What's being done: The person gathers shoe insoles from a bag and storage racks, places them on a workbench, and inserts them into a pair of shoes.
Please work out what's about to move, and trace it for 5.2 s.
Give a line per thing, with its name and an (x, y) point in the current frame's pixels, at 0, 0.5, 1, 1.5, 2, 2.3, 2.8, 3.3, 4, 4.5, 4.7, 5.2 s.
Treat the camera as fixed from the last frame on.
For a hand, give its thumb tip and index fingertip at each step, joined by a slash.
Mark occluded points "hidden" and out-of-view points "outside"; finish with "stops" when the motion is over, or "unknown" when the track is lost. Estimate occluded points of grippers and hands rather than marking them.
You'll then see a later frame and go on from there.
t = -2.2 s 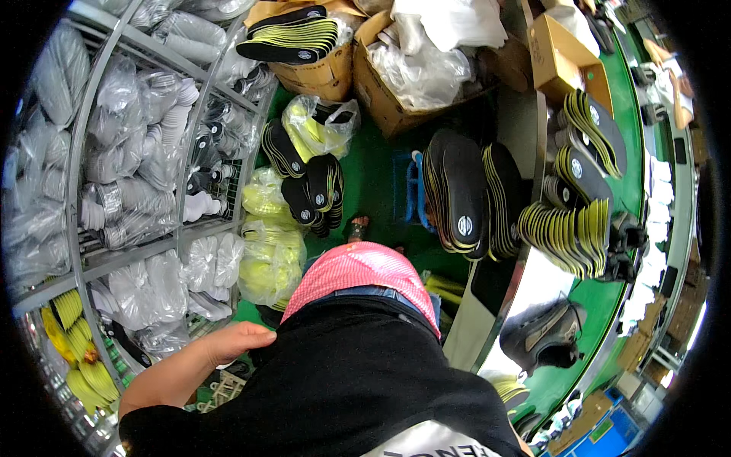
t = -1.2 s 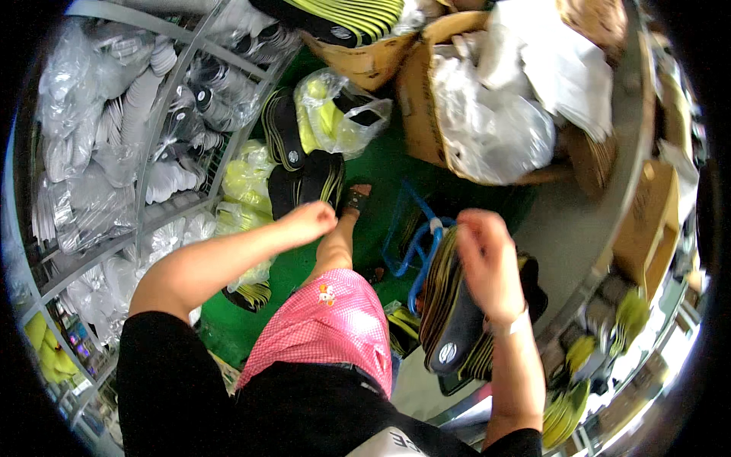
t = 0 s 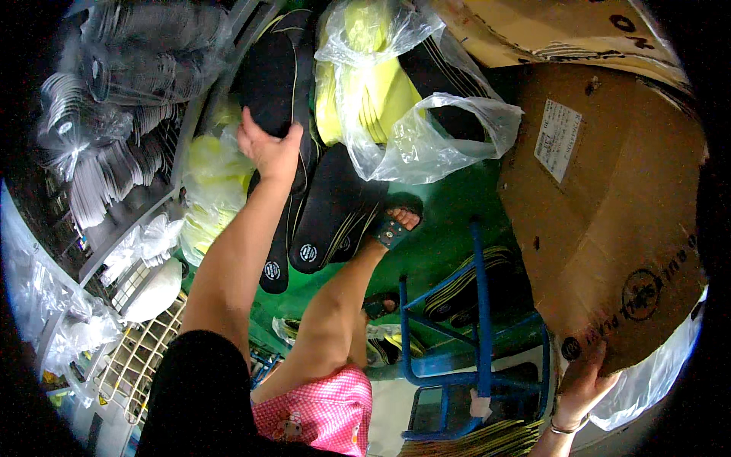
black insole with yellow-green underside: (443, 89) (443, 89) (446, 88) (452, 85) (329, 97) (328, 46) (380, 390) outside outside outside outside outside
left hand: (300, 127)/(252, 104) (399, 107)/(403, 87) (417, 82)/(437, 66) (454, 113)/(455, 102) (320, 104)/(311, 106) (333, 95)/(325, 93) (313, 352)/(299, 263) outside outside outside outside outside
right hand: (601, 342)/(611, 322) (598, 347)/(619, 326) (608, 353)/(626, 328) (601, 340)/(616, 319) (605, 334)/(618, 314) (574, 346)/(585, 337) (511, 378)/(563, 359) outside outside outside outside outside

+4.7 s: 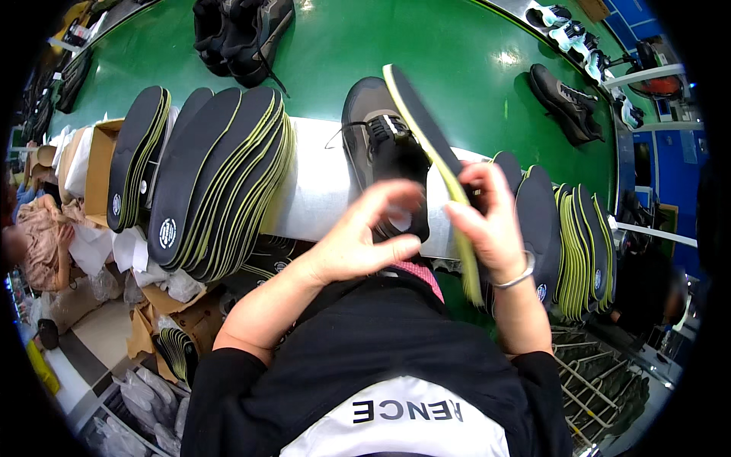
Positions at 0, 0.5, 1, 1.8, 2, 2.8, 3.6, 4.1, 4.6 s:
black insole with yellow-green underside: (440, 166) (413, 210) (433, 188) (425, 160) (421, 162) (426, 180) (421, 176) (420, 188) (424, 187)
left hand: (412, 237)/(406, 179) (405, 142)/(402, 131) (394, 125)/(389, 121) (402, 127)/(395, 121) (398, 129)/(395, 123) (403, 134)/(398, 130) (401, 133)/(394, 127) (398, 136)/(393, 130) (405, 135)/(399, 130)
right hand: (448, 210)/(468, 182) (450, 245)/(462, 243) (438, 234)/(460, 205) (419, 195)/(425, 187) (425, 194)/(424, 189) (429, 228)/(425, 196) (416, 223)/(410, 186) (444, 186)/(434, 166) unknown

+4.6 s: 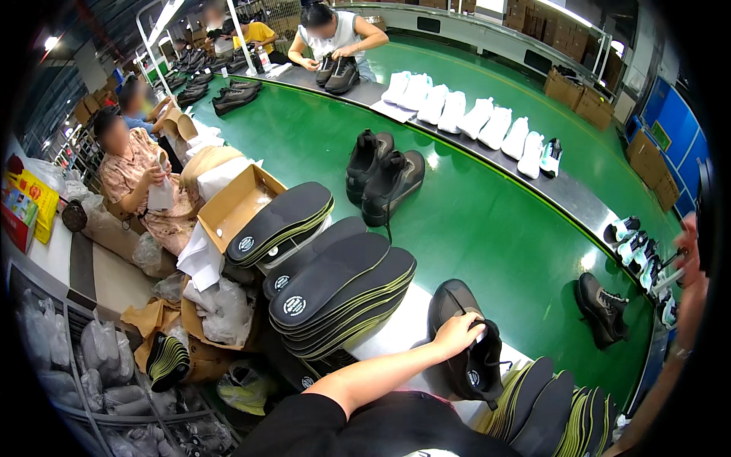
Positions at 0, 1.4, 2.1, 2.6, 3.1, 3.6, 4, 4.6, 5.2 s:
black insole with yellow-green underside: (477, 366) (441, 349) (437, 343) (441, 328) stops
black insole with yellow-green underside: (548, 417) (548, 417) (548, 417) (548, 417) (540, 423) (543, 419) (507, 430) (488, 372) (489, 384)
brown and black lace-up shoe: (466, 340) (454, 317) (445, 318) (436, 307) stops
brown and black lace-up shoe: (601, 310) (596, 304) (518, 317) (496, 344) (496, 344) (484, 333) (484, 337) stops
left hand: (483, 325)/(479, 320) (431, 330)/(438, 307) (425, 323)/(437, 301) (474, 360)/(485, 338) (492, 385)/(515, 372) (532, 330)/(530, 324) (499, 364)/(508, 346) (500, 333)/(498, 329) (499, 331)/(499, 334)

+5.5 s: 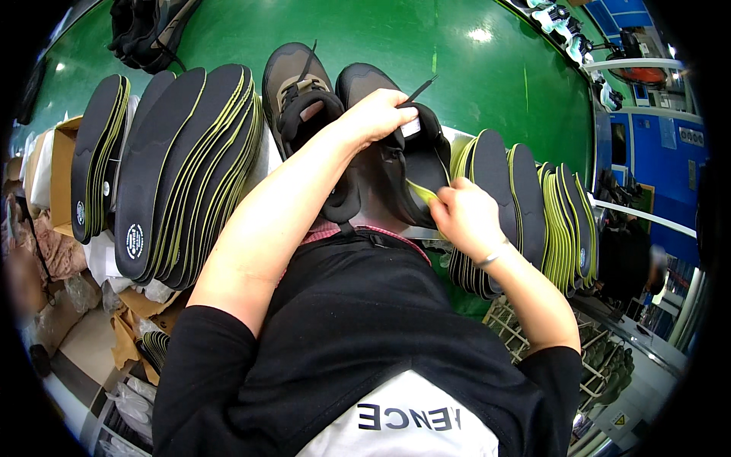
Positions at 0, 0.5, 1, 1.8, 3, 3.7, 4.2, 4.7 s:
black insole with yellow-green underside: (311, 131) (311, 131) (311, 131) (311, 131) (311, 131) (364, 107) hidden hidden
black insole with yellow-green underside: (426, 177) (425, 152) (428, 163) (430, 159) (428, 178) hidden hidden hidden
brown and black lace-up shoe: (304, 114) (304, 114) (304, 114) (304, 114) (304, 114) (341, 93) outside outside
brown and black lace-up shoe: (394, 137) (395, 141) (394, 142) (392, 137) (400, 145) (404, 44) outside outside
left hand: (413, 114)/(414, 117) (416, 114)/(416, 113) (416, 115)/(416, 111) (420, 118)/(422, 115) (424, 140)/(412, 105) (345, 182)/(320, 147) (165, 384)/(89, 344) unknown
right hand: (435, 201)/(443, 205) (421, 191)/(427, 184) (426, 208)/(427, 202) (389, 164)/(382, 163) (421, 226)/(418, 200) (391, 99)/(410, 99) (599, 37)/outside (653, 377)/(675, 344)

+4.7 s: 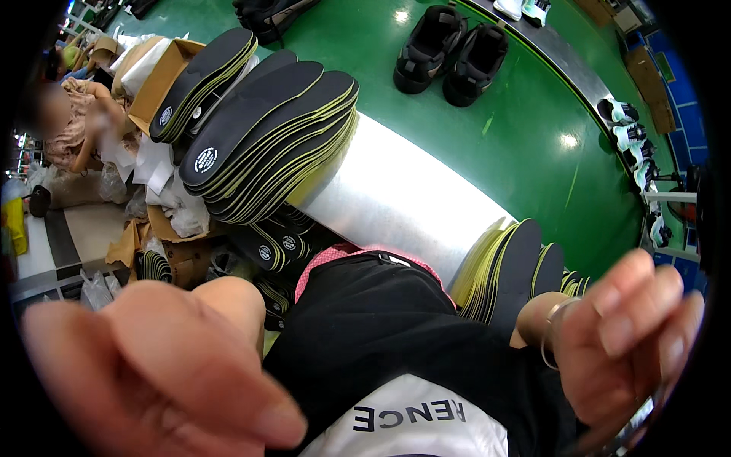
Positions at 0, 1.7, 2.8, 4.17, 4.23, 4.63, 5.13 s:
black-framed eyeglasses: hidden (360, 172) (392, 181) (397, 191) (393, 194) (347, 247) (182, 312)
left hand: outside/(143, 422) (341, 186)/(339, 184) (369, 212)/(354, 189) (369, 207)/(368, 197) (372, 214)/(370, 205) (307, 255)/(308, 244) (167, 318)/(166, 311)
right hand: (596, 442)/(628, 399) outside outside (410, 180)/(406, 166) (409, 185)/(407, 178) (382, 223)/(380, 228) (194, 299)/(198, 298)

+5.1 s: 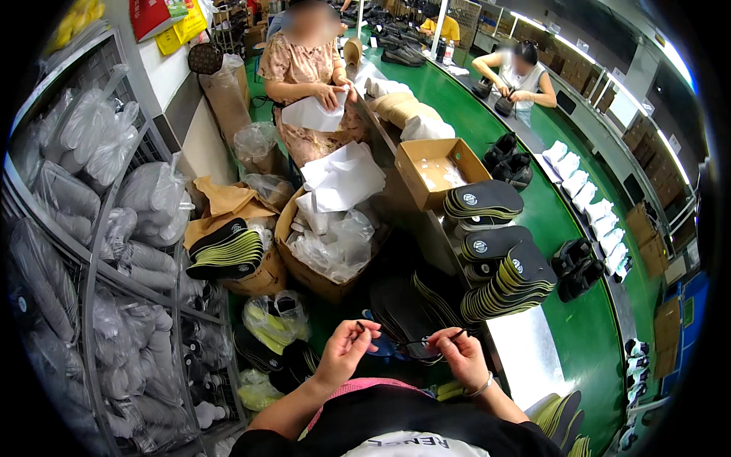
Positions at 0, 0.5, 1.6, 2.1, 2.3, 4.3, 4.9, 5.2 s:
black-framed eyeglasses: (402, 343) (363, 347) (420, 346) (542, 359) (563, 375) hidden hidden hidden
left hand: (368, 335)/(372, 327) (331, 334)/(335, 322) (378, 336)/(385, 335) (508, 427)/(490, 394) outside/(521, 422) unknown
right hand: (441, 340)/(433, 342) (403, 344)/(394, 342) (466, 342)/(459, 337) (585, 367)/(574, 355) (607, 390)/(593, 373) unknown

